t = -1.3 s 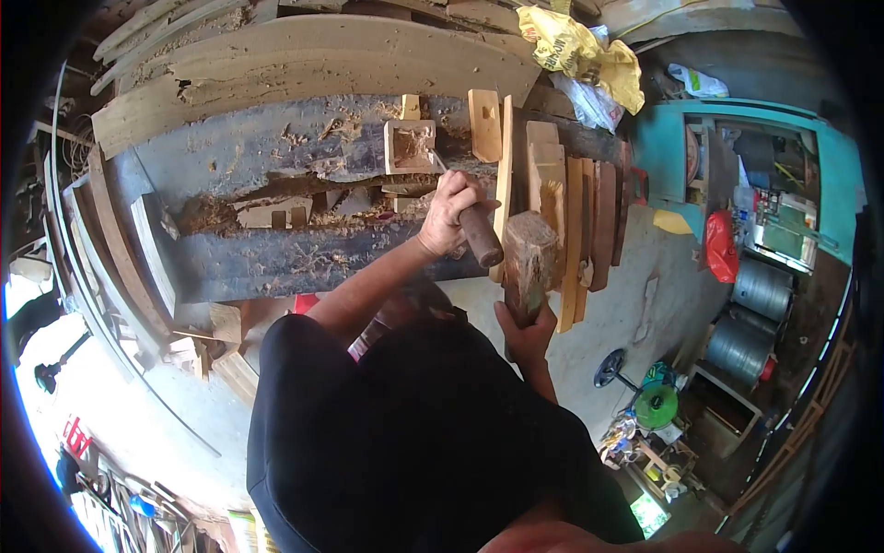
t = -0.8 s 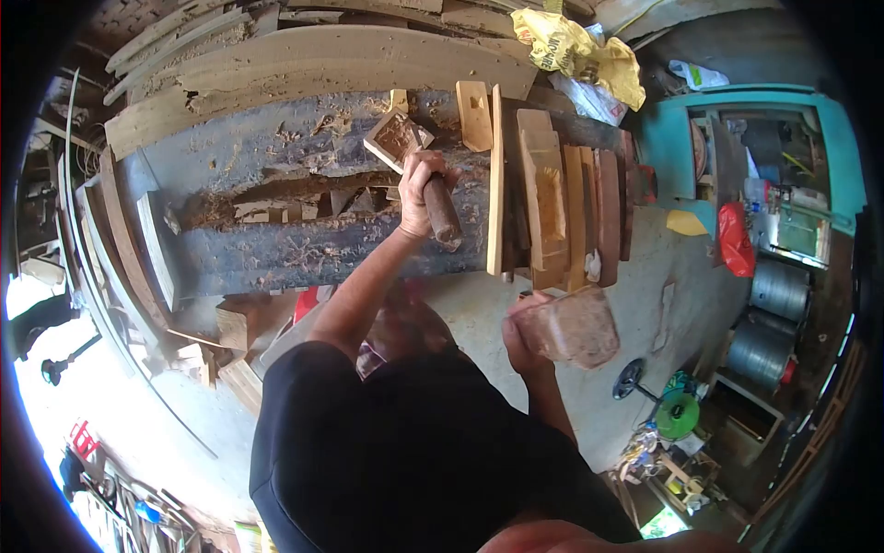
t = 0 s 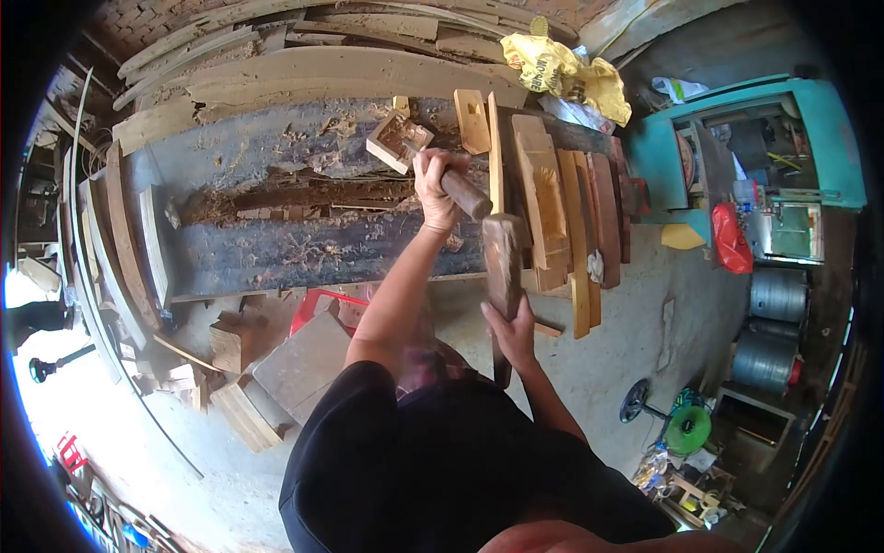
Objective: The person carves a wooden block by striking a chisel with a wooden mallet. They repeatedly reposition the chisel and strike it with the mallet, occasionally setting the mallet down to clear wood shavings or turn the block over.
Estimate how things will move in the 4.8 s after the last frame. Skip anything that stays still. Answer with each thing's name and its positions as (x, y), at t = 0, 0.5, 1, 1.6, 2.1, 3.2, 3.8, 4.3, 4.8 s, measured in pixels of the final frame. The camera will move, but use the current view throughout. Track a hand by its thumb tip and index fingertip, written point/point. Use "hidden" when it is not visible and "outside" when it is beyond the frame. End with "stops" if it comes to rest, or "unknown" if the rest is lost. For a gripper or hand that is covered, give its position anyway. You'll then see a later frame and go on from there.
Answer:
chisel with wooden handle: (453, 184) (391, 193) (413, 194) (419, 200) (421, 190) (405, 188) (406, 198) stops
wooden mallet: (503, 279) (446, 199) (469, 218) (441, 311) (484, 352) (462, 349) (473, 372) (423, 257) (465, 308)
left hand: (464, 165)/(453, 160) (417, 164)/(408, 164) (438, 182)/(430, 175) (437, 203)/(432, 191) (439, 182)/(428, 171) (430, 174)/(415, 169) (426, 183)/(413, 178) stops
right hand: (485, 306)/(498, 295) (434, 205)/(445, 198) (455, 244)/(473, 228) (423, 320)/(439, 312) (441, 344)/(479, 333) (409, 308)/(419, 292) (413, 313)/(431, 297) (399, 289)/(417, 282) (414, 315)/(458, 305)

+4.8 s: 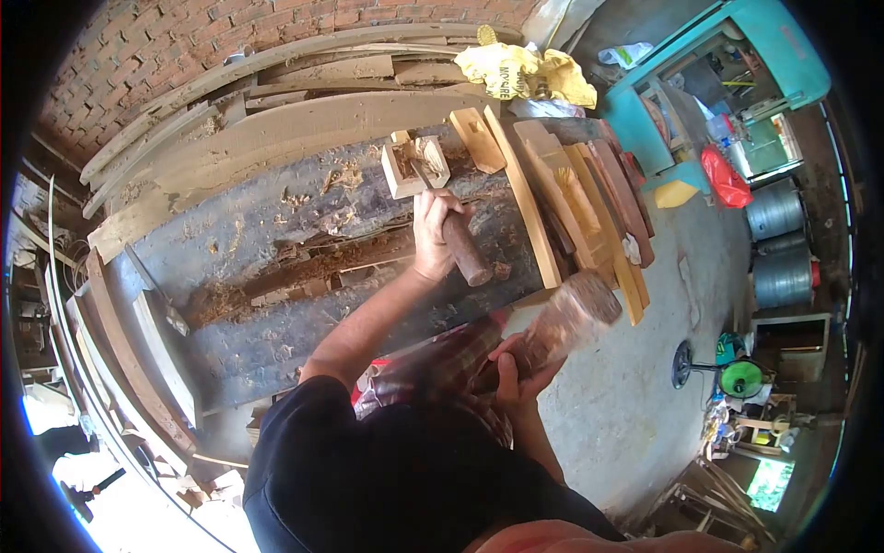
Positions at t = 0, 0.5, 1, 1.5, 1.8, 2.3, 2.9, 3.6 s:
chisel with wooden handle: (453, 232) (442, 220) (448, 223) (485, 236) (464, 206) (463, 233) (490, 208) (466, 211)
wooden mallet: (555, 332) (533, 285) (578, 372) (575, 316) (653, 375) (514, 288) (589, 300) (525, 274)
left hand: (471, 214)/(459, 208) (460, 200)/(450, 200) (463, 202)/(453, 200) (503, 232)/(498, 220) (489, 198)/(473, 189) (483, 217)/(471, 215) (506, 207)/(496, 195) (485, 191)/(471, 191)
right hand: (504, 358)/(545, 331) (498, 323)/(514, 311) (500, 348)/(523, 334) (534, 341)/(561, 320) (550, 369)/(559, 338) (499, 330)/(512, 322) (554, 337)/(578, 320) (506, 313)/(529, 293)

